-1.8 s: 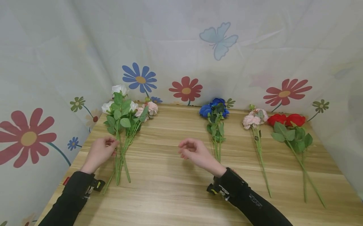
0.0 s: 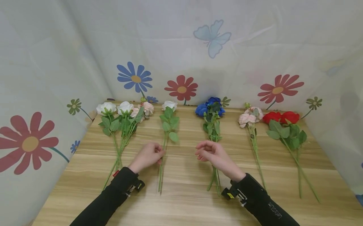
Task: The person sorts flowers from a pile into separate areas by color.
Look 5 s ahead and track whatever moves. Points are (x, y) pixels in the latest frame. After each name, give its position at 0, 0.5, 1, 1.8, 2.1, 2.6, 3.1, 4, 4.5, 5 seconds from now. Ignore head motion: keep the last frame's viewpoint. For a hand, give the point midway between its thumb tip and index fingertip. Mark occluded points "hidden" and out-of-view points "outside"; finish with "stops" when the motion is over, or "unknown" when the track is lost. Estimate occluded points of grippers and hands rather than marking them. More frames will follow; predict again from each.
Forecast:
left hand: (168, 152) (169, 155) (170, 154) (160, 148) (152, 146) (137, 144) (122, 145) (122, 157) (119, 155) (123, 150)
right hand: (200, 149) (200, 149) (200, 149) (194, 147) (190, 148) (184, 146) (176, 146) (161, 152) (160, 153) (165, 153)

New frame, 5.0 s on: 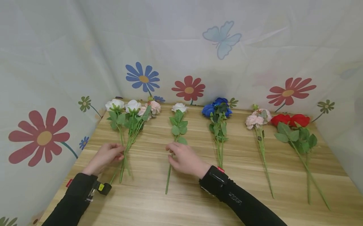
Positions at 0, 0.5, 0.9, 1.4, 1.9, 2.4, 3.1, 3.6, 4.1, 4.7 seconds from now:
white rose: (120, 127) (121, 122) (130, 118) (155, 117) (178, 125) (178, 131) (182, 134) (182, 134) (180, 133) (177, 132)
left hand: (129, 148) (130, 144) (139, 144) (157, 149) (164, 154) (164, 159) (172, 160) (171, 161) (170, 159) (173, 157)
right hand: (171, 152) (178, 149) (185, 146) (193, 146) (196, 147) stops

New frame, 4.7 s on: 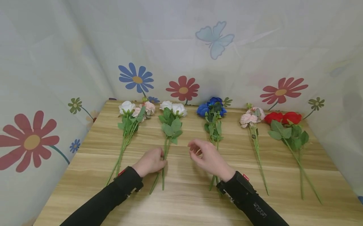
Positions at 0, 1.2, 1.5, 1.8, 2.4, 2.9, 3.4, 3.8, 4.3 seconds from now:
left hand: (169, 158) (148, 150) (141, 151) (133, 150) (122, 154) (122, 159) (123, 160) (122, 156) (126, 156)
right hand: (192, 149) (192, 147) (188, 149) (180, 150) (159, 149) (158, 152) (160, 153) stops

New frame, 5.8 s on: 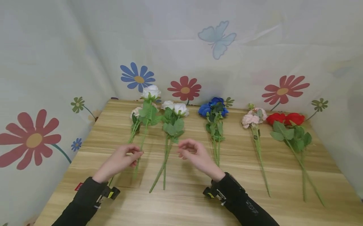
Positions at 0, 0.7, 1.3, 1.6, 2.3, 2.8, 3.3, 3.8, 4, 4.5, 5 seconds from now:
white rose: (147, 122) (167, 128) (169, 132) stops
left hand: (147, 152) (163, 160) (165, 165) (165, 165) (166, 160) (169, 158) (169, 156) (154, 151) (145, 149) (129, 148) (121, 153)
right hand: (182, 148) (196, 148) (195, 148) (195, 148) (195, 149) (195, 149) (195, 149) (193, 148) (189, 147) (172, 146) (154, 145)

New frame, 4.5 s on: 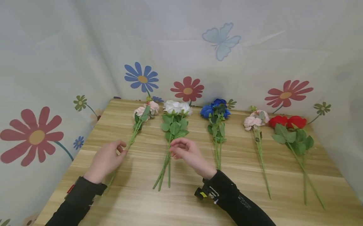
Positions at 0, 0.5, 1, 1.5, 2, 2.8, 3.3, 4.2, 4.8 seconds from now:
pink flower stem: (137, 130) (137, 130) (137, 130) (137, 130) (136, 130) (139, 131) (141, 131) (143, 127) (167, 126)
left hand: (131, 147) (124, 152) (126, 159) (126, 160) (129, 158) (135, 160) (137, 160) (141, 161) (162, 161)
right hand: (174, 146) (156, 145) (150, 149) (150, 150) (151, 151) (154, 152) (159, 150) (166, 148) (185, 140)

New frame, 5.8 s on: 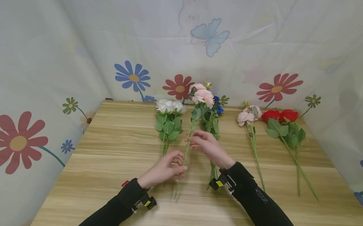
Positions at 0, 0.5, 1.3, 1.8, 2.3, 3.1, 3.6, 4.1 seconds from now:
pink flower stem: (193, 127) (199, 129) (213, 130) (227, 131) (249, 129) (260, 134) (251, 132) (248, 132)
left hand: (189, 163) (194, 163) (190, 157) (192, 154) (192, 156) (190, 158) stops
right hand: (192, 137) (195, 136) (209, 135) (224, 136) (248, 133) (262, 141) (255, 145) (251, 144)

